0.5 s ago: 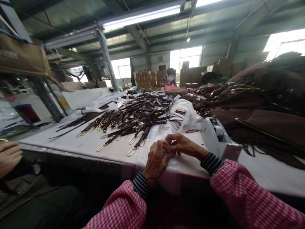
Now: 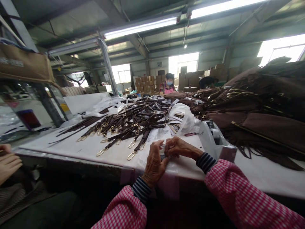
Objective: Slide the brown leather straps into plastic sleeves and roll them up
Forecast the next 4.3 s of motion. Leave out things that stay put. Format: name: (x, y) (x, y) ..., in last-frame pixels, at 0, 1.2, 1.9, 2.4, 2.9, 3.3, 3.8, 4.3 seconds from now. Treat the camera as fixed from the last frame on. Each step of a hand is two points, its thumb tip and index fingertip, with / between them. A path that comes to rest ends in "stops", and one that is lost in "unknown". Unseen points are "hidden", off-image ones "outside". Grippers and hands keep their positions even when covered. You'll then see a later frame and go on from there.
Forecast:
rolled brown strap in plastic sleeve: (163, 151) (163, 152) (163, 151) (168, 147) (162, 154) (161, 166) (164, 170) (166, 172)
left hand: (166, 157)/(164, 142) (167, 156)/(170, 154) (169, 158)/(168, 156) (168, 146)/(167, 151) (168, 155)/(168, 149) (164, 163)/(167, 161) (167, 165)/(171, 163) (171, 171)/(174, 171)
right hand: (167, 154)/(167, 155) (164, 155)/(167, 155) (170, 154)/(165, 156) (172, 150)/(169, 151) (165, 153)/(168, 155) (166, 162)/(165, 160) (169, 153)/(174, 165) (174, 149)/(173, 161)

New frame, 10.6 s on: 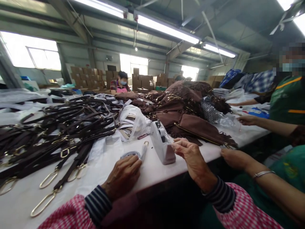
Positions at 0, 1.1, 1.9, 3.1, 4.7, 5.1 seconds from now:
rolled brown strap in plastic sleeve: (133, 156) (130, 164) (140, 177) (146, 185) hidden hidden
left hand: (136, 166)/(140, 170) (139, 185)/(146, 181) (158, 218)/(159, 199) (154, 184)/(157, 183) unknown
right hand: (171, 144)/(172, 149) (171, 163)/(176, 170) (153, 182)/(160, 193) (156, 170)/(158, 186) unknown

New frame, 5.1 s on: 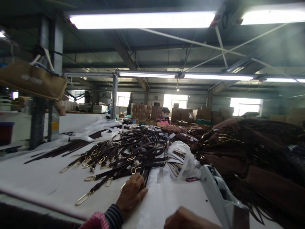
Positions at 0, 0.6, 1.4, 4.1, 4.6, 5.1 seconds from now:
left hand: (145, 187)/(144, 188) (145, 189)/(144, 190) (145, 169)/(145, 165) outside outside outside
right hand: outside (148, 196)/(145, 196) (158, 205)/(158, 212) outside outside outside

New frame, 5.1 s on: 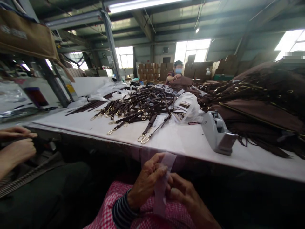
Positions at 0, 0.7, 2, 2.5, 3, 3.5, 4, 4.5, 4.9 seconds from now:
brown leather strap with gold buckle: (169, 116) (169, 116) (175, 135) (182, 129) (174, 135) (173, 136) (167, 142) (173, 127) (169, 129)
long translucent plastic sleeve: (163, 179) (159, 171) (178, 191) (162, 180) (162, 177) (159, 181) (155, 209) (149, 182) (152, 182)
left hand: (169, 164)/(169, 156) (162, 168)/(157, 174) (177, 188)/(175, 199) (163, 178)/(165, 185) (163, 176)/(165, 180) (159, 175)/(160, 181) (153, 204)/(155, 213) (150, 180)/(151, 187) (152, 178)/(153, 183)
right hand: (170, 189)/(164, 184) (154, 158)/(160, 167) (173, 157)/(167, 160) (175, 140)/(175, 144) (168, 148)/(169, 154) (166, 158)/(165, 169) (165, 146)/(157, 147) (165, 139)/(167, 146) (166, 138)/(165, 136)

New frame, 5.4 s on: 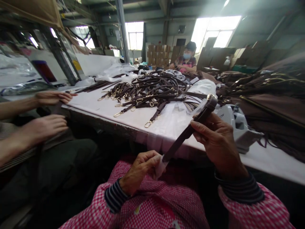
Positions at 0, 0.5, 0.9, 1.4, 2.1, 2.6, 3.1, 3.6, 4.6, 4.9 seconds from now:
brown leather strap with gold buckle: (209, 104) (216, 101) (204, 109) (197, 119) (192, 133) (188, 140) (198, 149) (201, 153) (188, 153) (182, 151)
long translucent plastic sleeve: (161, 167) (164, 159) (171, 154) (173, 153) (166, 157) (168, 157) (172, 161) (175, 161) (171, 160) (172, 163)
left hand: (163, 156)/(164, 165) (171, 162)/(166, 166) (183, 161)/(177, 161) (186, 160)/(181, 156) (181, 165)/(170, 162) (181, 163)/(174, 160) (189, 177)/(175, 173) (192, 176)/(177, 170) (190, 171)/(178, 170) (191, 177)/(177, 176)
right hand: (190, 122)/(194, 120) (195, 122)/(199, 119) (187, 131)/(189, 128) (180, 141)/(180, 136) (192, 137)/(188, 140) (186, 145)/(182, 148) (198, 156)/(192, 157) (202, 164)/(195, 163) (185, 163)/(181, 161) (186, 151)/(176, 146)

